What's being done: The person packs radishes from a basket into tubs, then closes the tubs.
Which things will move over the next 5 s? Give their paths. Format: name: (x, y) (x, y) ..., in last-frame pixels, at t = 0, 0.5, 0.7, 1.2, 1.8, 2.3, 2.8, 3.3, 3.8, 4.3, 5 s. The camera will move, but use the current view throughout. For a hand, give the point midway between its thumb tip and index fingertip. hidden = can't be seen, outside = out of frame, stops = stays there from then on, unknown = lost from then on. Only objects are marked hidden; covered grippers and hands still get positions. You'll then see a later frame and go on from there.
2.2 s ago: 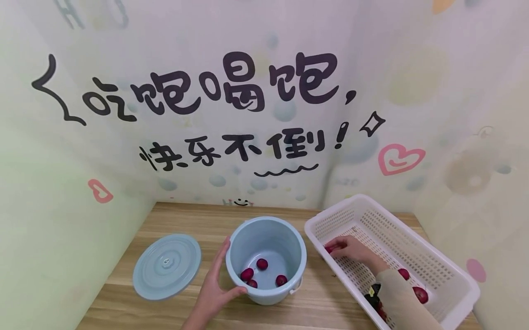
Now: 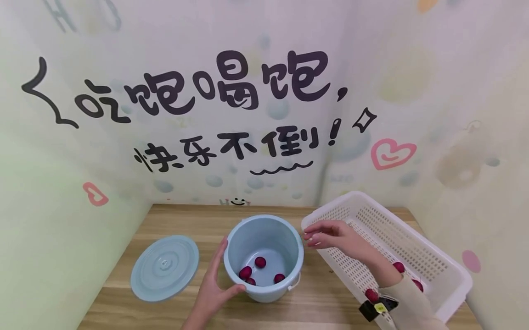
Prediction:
red radish: (372, 294) (372, 294) (372, 294) (372, 294) (376, 300) (373, 293) (377, 278) (380, 265) (349, 259) (308, 250) (291, 270)
right hand: (308, 235) (362, 246) (374, 256) (376, 281) (371, 295) (371, 290) (377, 276) (379, 263) (346, 256) (305, 245) (364, 256)

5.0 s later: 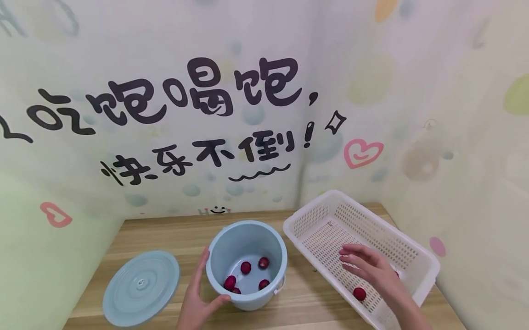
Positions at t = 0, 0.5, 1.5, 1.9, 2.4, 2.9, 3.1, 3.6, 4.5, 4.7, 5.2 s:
red radish: (360, 293) (360, 293) (355, 276) (345, 274) (295, 265) (270, 261) (264, 263) stops
large red radish: (397, 274) (397, 274) (397, 274) (397, 274) (397, 274) (397, 274) (397, 274) (397, 274) (397, 274) (387, 278) (385, 280)
right hand: (344, 252) (353, 270) (353, 276) (343, 271) (293, 264) (267, 262) (272, 259) (334, 256) (374, 274) (379, 275) (378, 278)

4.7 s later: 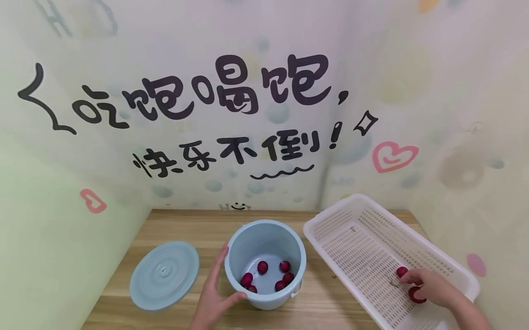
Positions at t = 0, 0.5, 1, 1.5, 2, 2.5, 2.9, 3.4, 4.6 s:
large red radish: (417, 294) (415, 295) (397, 286) (402, 273) (366, 260) (316, 253) (257, 269) stops
right hand: (406, 288) (405, 291) (393, 281) (400, 268) (362, 253) (313, 246) (296, 249) (354, 242) (403, 259)

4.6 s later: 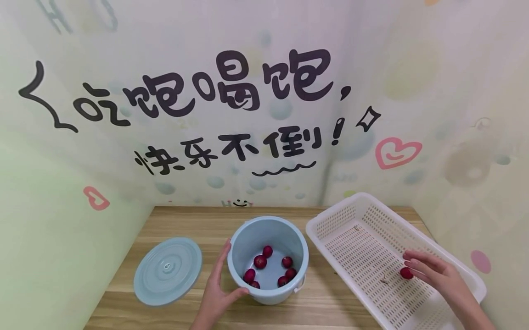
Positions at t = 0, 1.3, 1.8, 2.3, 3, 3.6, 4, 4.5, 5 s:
small red radish: (407, 272) (400, 272) (369, 259) (305, 250) (266, 285) (266, 285) (266, 285) (266, 285) hidden
round light blue lid: (168, 270) (168, 270) (168, 270) (168, 270) (168, 270) (166, 269) (166, 270) (159, 269) (205, 239)
left hand: (239, 264) (239, 265) (239, 265) (231, 262) (159, 260) (140, 262) (140, 269) (120, 279) (157, 257)
right hand: (406, 258) (397, 272) (368, 257) (303, 250) (194, 265) (190, 271) (191, 273) (191, 269) (247, 250)

